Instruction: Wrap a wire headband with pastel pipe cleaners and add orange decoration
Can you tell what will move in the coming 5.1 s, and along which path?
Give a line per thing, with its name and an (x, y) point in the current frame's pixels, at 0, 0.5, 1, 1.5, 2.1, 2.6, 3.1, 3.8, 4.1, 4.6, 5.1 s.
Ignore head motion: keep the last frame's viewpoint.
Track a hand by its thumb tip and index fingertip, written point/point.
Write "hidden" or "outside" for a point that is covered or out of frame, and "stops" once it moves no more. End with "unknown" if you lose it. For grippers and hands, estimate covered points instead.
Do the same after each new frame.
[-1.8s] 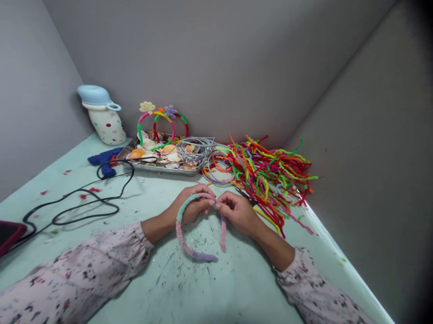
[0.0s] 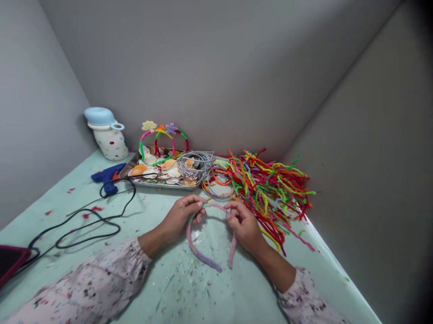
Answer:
pastel pipe-cleaner-wrapped headband: (202, 206) (205, 204) (208, 199) (217, 199) (218, 202) (217, 207) (217, 207) (220, 212) stops
orange pipe cleaner: hidden hidden hidden hidden hidden hidden hidden hidden (229, 169) (223, 169) (251, 169)
left hand: (205, 204)/(206, 204) (202, 198)/(204, 200) (199, 200)/(203, 197) (207, 206)/(209, 200) (204, 202)/(206, 201) (206, 204)/(206, 203) (204, 207)/(208, 205) (206, 212)/(210, 213) stops
right hand: (228, 215)/(225, 209) (225, 220)/(226, 214) (227, 215)/(229, 210) (239, 212)/(236, 210) (232, 215)/(231, 220) (232, 218)/(230, 215) (234, 212)/(230, 212) (222, 183)/(219, 183) (238, 172)/(236, 169) (220, 186)/(215, 184) (254, 163)/(256, 159)

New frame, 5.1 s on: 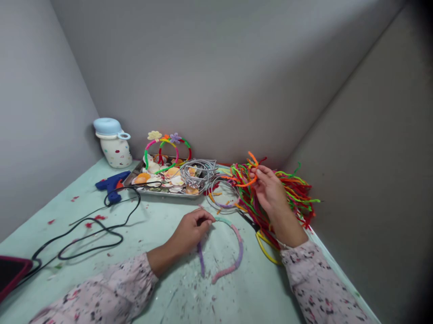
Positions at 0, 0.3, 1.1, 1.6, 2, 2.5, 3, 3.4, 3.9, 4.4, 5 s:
orange pipe cleaner: (254, 178) (269, 175) (276, 183) (220, 198) (188, 215) (209, 207) (216, 217) (219, 237) (222, 190) (231, 204) (246, 217)
left hand: (211, 222)/(215, 223) (211, 220)/(214, 219) (210, 217)/(211, 213) (217, 226)/(218, 213) (206, 211)/(209, 220) (198, 202)/(201, 205) (201, 207)/(205, 198) (210, 219)/(214, 213) (211, 217)/(214, 220) (206, 209)/(212, 217) (216, 220)/(218, 228)
right hand: (257, 172)/(259, 168) (276, 167)/(281, 162) (294, 164)/(297, 159) (221, 191)/(222, 179) (206, 214)/(201, 207) (240, 214)/(240, 222) (252, 226)/(248, 231) (255, 227)/(250, 231) (257, 198)/(255, 201) (261, 200)/(259, 203) (252, 214)/(245, 205)

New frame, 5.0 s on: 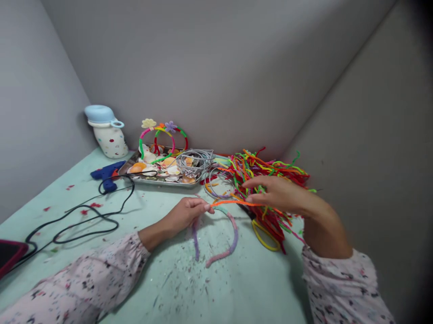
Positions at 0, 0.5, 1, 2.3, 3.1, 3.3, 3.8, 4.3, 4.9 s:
orange pipe cleaner: (240, 202) (255, 210) (233, 205) (212, 200) (211, 198) stops
left hand: (210, 205)/(212, 215) (208, 205)/(210, 210) (211, 215)/(211, 221) (207, 207)/(208, 211) (206, 206)/(206, 203) (205, 203)/(204, 203) (204, 200)/(203, 204) (204, 199)/(205, 202) (206, 204)/(204, 205)
right hand: (246, 200)/(240, 192) (234, 198)/(234, 203) (240, 204)/(239, 209) (220, 203)/(215, 194) (220, 201)/(216, 199) stops

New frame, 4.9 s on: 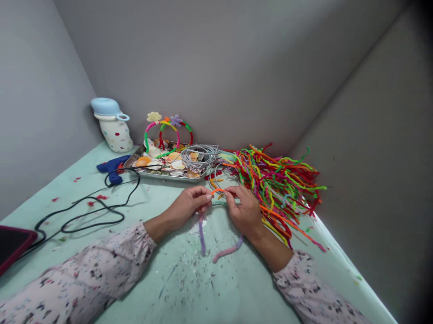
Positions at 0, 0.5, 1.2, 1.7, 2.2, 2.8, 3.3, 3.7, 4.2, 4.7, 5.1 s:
right hand: (227, 194)/(225, 192) (226, 196)/(220, 192) (228, 194)/(223, 191) (226, 195)/(221, 192) (222, 200)/(214, 191) (220, 202)/(214, 191) (219, 201)/(214, 196) (219, 202)/(212, 197) (220, 200)/(215, 195) (217, 203)/(212, 193) (224, 197)/(219, 192)

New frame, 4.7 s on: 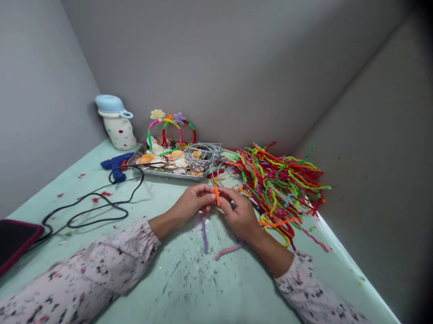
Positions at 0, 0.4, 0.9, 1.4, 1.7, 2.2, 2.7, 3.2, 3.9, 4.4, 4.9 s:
left hand: (218, 197)/(217, 196) (215, 191)/(218, 191) (218, 195)/(217, 199) (220, 197)/(220, 192) (220, 198)/(220, 192) (220, 200)/(220, 194) (221, 198)/(219, 193) (219, 196)/(218, 195) (220, 197)/(221, 194) (220, 197)/(219, 198) (223, 203)/(221, 204)
right hand: (221, 200)/(216, 190) (228, 195)/(223, 190) (226, 197)/(221, 192) (226, 198)/(219, 195) (225, 198)/(219, 196) (224, 200)/(218, 199) (223, 200)/(218, 198) (223, 197)/(220, 192) (223, 201)/(220, 195) (224, 199)/(221, 197) (227, 196)/(222, 198)

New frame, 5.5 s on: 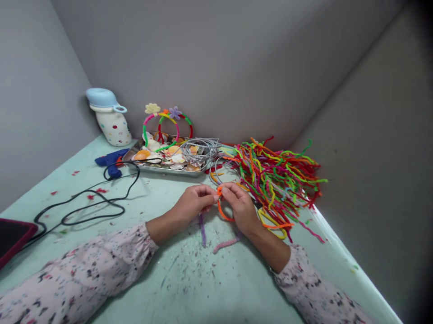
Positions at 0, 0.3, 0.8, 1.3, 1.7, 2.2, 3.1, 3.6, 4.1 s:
orange pipe cleaner: (219, 198) (220, 202) (217, 188) (216, 187) (215, 186) (213, 185) (218, 192) (218, 195) (218, 200)
left hand: (220, 197)/(218, 200) (221, 200)/(218, 202) (217, 194)/(214, 196) (214, 192)/(214, 193) (214, 192)/(213, 192) (213, 190)/(211, 190) (218, 195)/(216, 196) (217, 195)/(216, 198) (214, 198)/(216, 202)
right hand: (223, 189)/(219, 193) (223, 189)/(220, 195) (219, 193)/(215, 192) (218, 196)/(214, 198) (217, 197)/(213, 197) (217, 197)/(213, 198) (221, 193)/(216, 189) (220, 193)/(217, 192) (224, 196)/(219, 197)

